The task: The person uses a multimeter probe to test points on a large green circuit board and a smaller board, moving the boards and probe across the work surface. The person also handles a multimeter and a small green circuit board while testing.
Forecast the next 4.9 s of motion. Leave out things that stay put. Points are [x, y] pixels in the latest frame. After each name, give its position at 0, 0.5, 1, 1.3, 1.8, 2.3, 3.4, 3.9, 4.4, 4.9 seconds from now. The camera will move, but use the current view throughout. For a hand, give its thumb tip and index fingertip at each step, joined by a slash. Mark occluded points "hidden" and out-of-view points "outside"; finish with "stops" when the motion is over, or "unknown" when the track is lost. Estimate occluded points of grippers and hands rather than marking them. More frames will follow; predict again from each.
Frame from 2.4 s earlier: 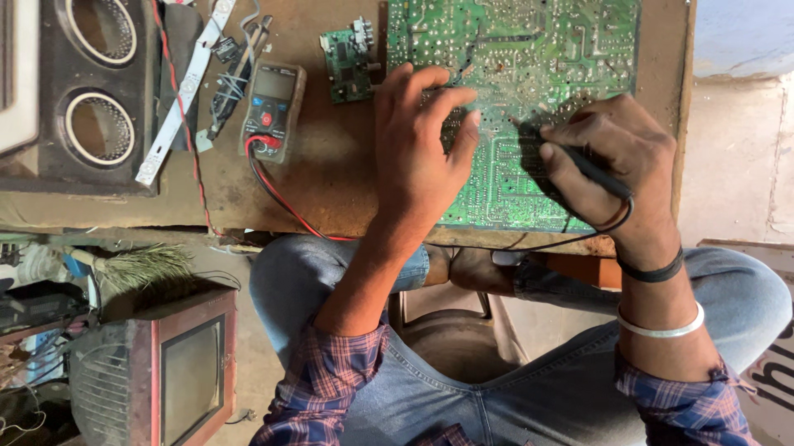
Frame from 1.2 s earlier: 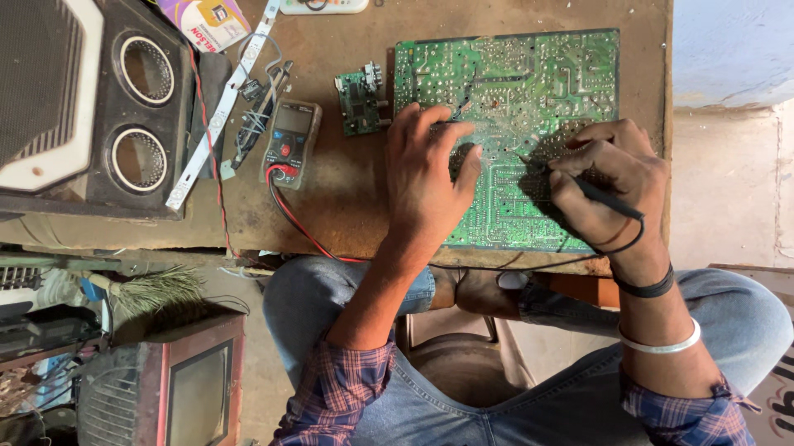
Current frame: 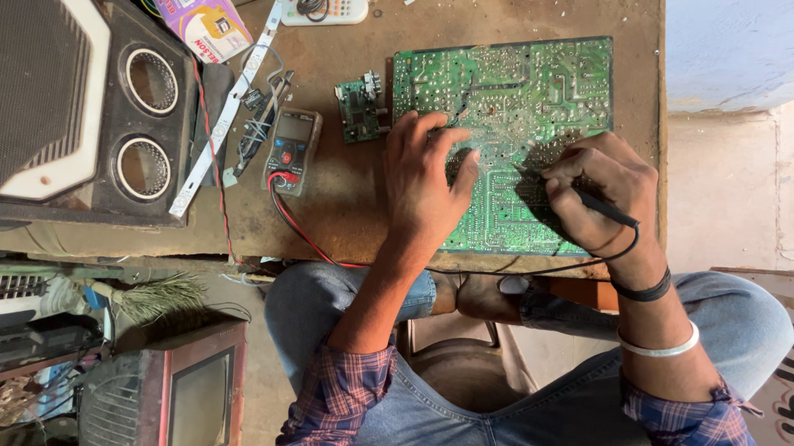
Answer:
black multimeter probe: [579, 196] [573, 186] [571, 195] [572, 197] [567, 195] [570, 195] [587, 175] [580, 158] [562, 155] [558, 156]
left hand: [474, 158]/[463, 134] [475, 157]/[460, 120] [477, 158]/[453, 102] [478, 159]/[450, 98] [509, 178]/[472, 103] [508, 177]/[478, 107] stops
right hand: [559, 178]/[556, 176] [553, 178]/[554, 172] [550, 184]/[550, 169] [548, 184]/[548, 170] [547, 189]/[547, 175] [549, 188]/[547, 176] [569, 162]/[568, 157] [561, 150]/[583, 150] [553, 158]/[550, 134] [544, 162]/[540, 136]

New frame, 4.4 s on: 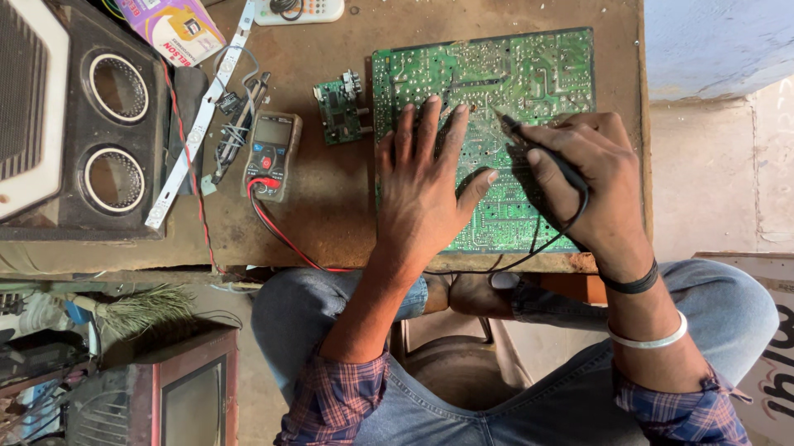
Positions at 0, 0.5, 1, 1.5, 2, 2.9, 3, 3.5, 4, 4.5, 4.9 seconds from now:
black multimeter probe: [543, 149] [539, 150] [537, 144] [535, 144] [533, 142] [542, 143] [552, 138] [565, 152] [565, 153] [574, 147] [574, 145]
right hand: [534, 152]/[531, 127] [525, 156]/[521, 130] [526, 151]/[525, 127] [525, 151]/[523, 129] [529, 149]/[524, 125] [537, 146]/[533, 126] [546, 140]/[542, 125] [562, 152]/[560, 134] [567, 150]/[564, 145] [573, 147]/[567, 137] [575, 144]/[565, 135]

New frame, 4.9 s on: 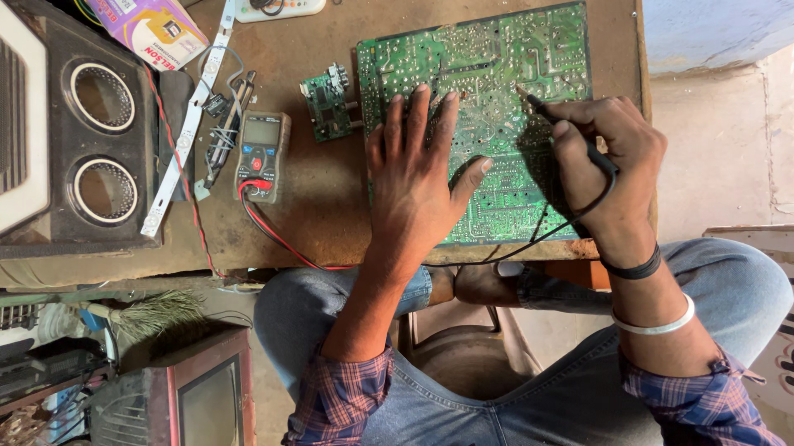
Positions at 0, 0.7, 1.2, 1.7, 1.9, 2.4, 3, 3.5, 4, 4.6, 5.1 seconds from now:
black multimeter probe: [567, 130] [562, 134] [567, 134] [565, 132] [563, 132] [555, 128] [535, 131] [551, 119] [550, 120] stops
right hand: [568, 129]/[558, 120] [558, 133]/[552, 122] [565, 131]/[556, 119] [567, 131]/[556, 116] [562, 132]/[553, 116] [544, 127]/[555, 113] [532, 148]/[534, 129] [557, 131]/[551, 115] [554, 128]/[547, 113] [548, 139]/[538, 121] [548, 135]/[542, 118]

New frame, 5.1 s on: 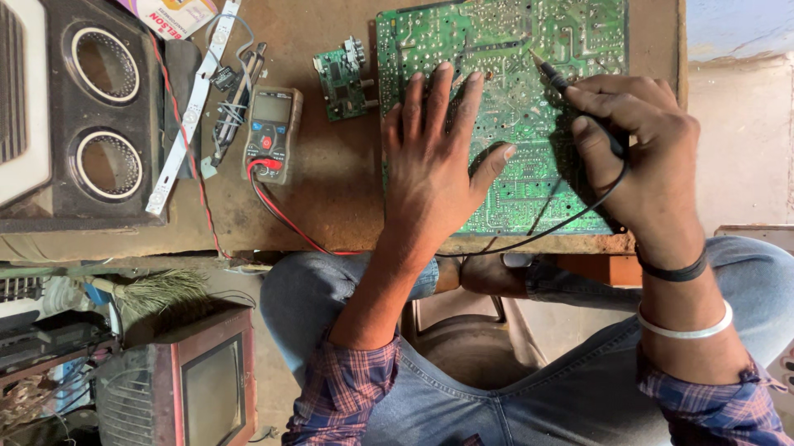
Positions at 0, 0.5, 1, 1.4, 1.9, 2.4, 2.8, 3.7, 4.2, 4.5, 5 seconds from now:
black multimeter probe: [579, 103] [562, 112] [583, 110] [577, 113] [563, 113] [557, 123] [552, 120] stops
right hand: [582, 118]/[575, 99] [559, 132]/[556, 107] [593, 118]/[587, 86] [589, 121]/[573, 93] [538, 141]/[557, 98] [554, 143]/[553, 90] [546, 149]/[545, 85] stops

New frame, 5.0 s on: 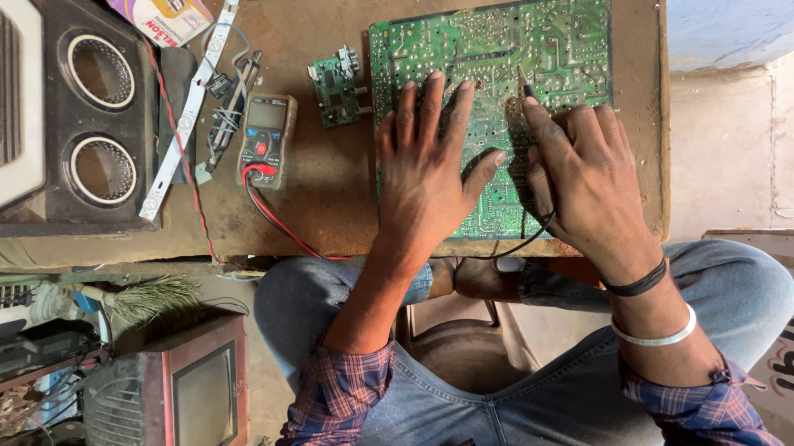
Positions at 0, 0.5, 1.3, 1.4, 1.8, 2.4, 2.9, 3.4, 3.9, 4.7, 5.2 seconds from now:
right hand: [535, 156]/[532, 97] [534, 156]/[532, 97] [534, 155]/[533, 97] [534, 157]/[532, 97] [535, 157]/[533, 97] [535, 156]/[532, 96] [534, 155]/[532, 98] [534, 156]/[532, 99] [534, 156]/[531, 99] [530, 161]/[531, 100] [528, 169]/[548, 96]

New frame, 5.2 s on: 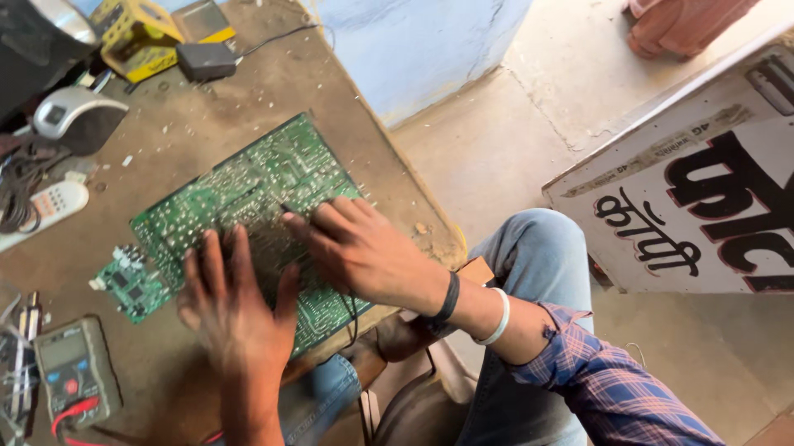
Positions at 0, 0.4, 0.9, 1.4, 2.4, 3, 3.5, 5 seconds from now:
black multimeter probe: [310, 239] [317, 243] [313, 237] [305, 227] [292, 232] [287, 228] [286, 234] [284, 245]
right hand: [318, 264]/[286, 213] [315, 263]/[286, 218] [308, 253]/[309, 234] [312, 267]/[296, 225] [315, 281]/[289, 238] [312, 278]/[291, 236] [322, 287]/[289, 246] [321, 293]/[287, 265]

